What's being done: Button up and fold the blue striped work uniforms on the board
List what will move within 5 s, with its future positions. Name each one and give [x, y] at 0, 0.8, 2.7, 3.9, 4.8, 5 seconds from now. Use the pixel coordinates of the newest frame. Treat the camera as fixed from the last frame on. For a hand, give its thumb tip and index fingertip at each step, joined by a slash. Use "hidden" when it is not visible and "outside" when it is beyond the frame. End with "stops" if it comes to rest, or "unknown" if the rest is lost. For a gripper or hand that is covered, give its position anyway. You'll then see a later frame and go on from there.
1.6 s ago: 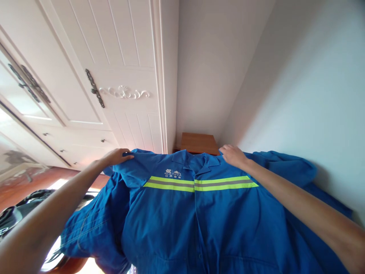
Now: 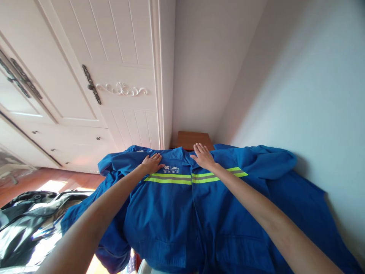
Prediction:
blue work jacket with reflective stripes: [193, 204] [193, 212] [192, 206] [196, 213] [197, 215] [197, 225]
left hand: [165, 164]/[163, 156] [181, 180]/[180, 169] [183, 157]/[179, 155] [138, 262]/[132, 252] outside outside
right hand: [189, 156]/[193, 147] [199, 175]/[203, 165] [290, 154]/[293, 159] [181, 172]/[182, 160] [180, 161]/[184, 154] [184, 175]/[185, 163]

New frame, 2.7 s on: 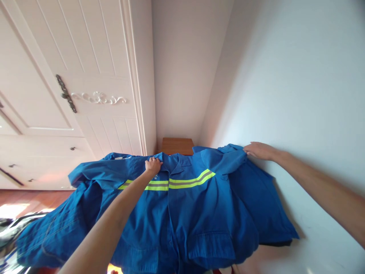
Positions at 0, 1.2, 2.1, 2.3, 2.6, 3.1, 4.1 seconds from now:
blue work jacket with reflective stripes: [169, 205] [172, 211] [173, 213] [170, 221] [170, 226] [171, 221] [173, 226]
left hand: [162, 160]/[159, 159] [111, 272]/[105, 264] outside outside outside outside [176, 245]/[174, 247]
right hand: [246, 150]/[249, 154] [158, 174]/[160, 163] [159, 164]/[163, 158] [160, 177]/[162, 165] [198, 209]/[197, 188] unknown

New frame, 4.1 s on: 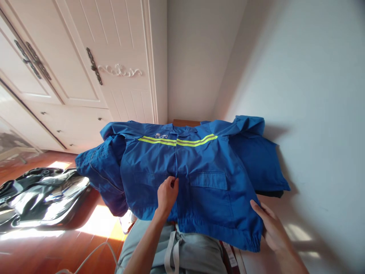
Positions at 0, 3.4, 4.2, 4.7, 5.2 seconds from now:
blue work jacket with reflective stripes: [177, 167] [169, 159] [164, 150] [160, 152] [158, 154]
left hand: [178, 178]/[177, 181] [114, 145]/[110, 140] [118, 160]/[120, 146] [118, 162]/[123, 150] [114, 168]/[125, 152]
right hand: [250, 200]/[246, 197] [145, 131]/[145, 125] [121, 116]/[126, 120] [123, 129]/[118, 127] [120, 137]/[118, 143]

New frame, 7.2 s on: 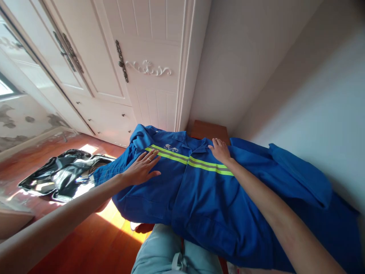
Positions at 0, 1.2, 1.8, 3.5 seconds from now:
blue work jacket with reflective stripes: [182, 181] [188, 200] [182, 199] [184, 183]
left hand: [159, 173]/[161, 157] [196, 186]/[201, 174] [199, 193]/[202, 177] [243, 193]/[241, 173]
right hand: [208, 147]/[211, 140] [218, 220]/[215, 196] [247, 249]/[246, 228] [283, 159]/[280, 159]

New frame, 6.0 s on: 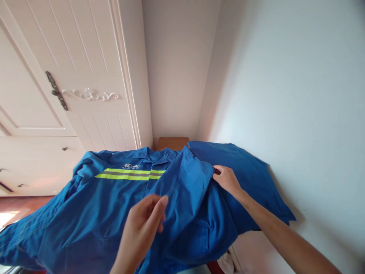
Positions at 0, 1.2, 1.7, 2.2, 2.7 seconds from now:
blue work jacket with reflective stripes: [148, 194] [155, 198] [148, 203] [148, 205] [151, 210]
left hand: [167, 201]/[164, 213] [188, 146]/[186, 145] [193, 148]/[194, 144] [192, 162]/[191, 154] [192, 161]/[191, 153]
right hand: [213, 173]/[208, 171] [219, 172]/[213, 161] [220, 171]/[210, 165] [207, 185]/[204, 174] [220, 206]/[225, 195]

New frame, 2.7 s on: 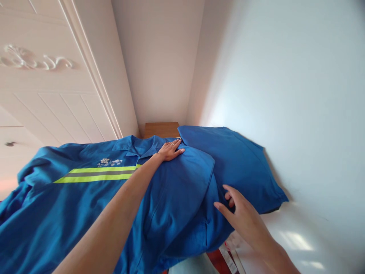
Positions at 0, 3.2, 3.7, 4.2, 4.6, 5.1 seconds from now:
blue work jacket with reflective stripes: [140, 209] [143, 201] [134, 206] [115, 215] [124, 226] [131, 228]
left hand: [184, 150]/[183, 141] [33, 167]/[32, 178] unknown

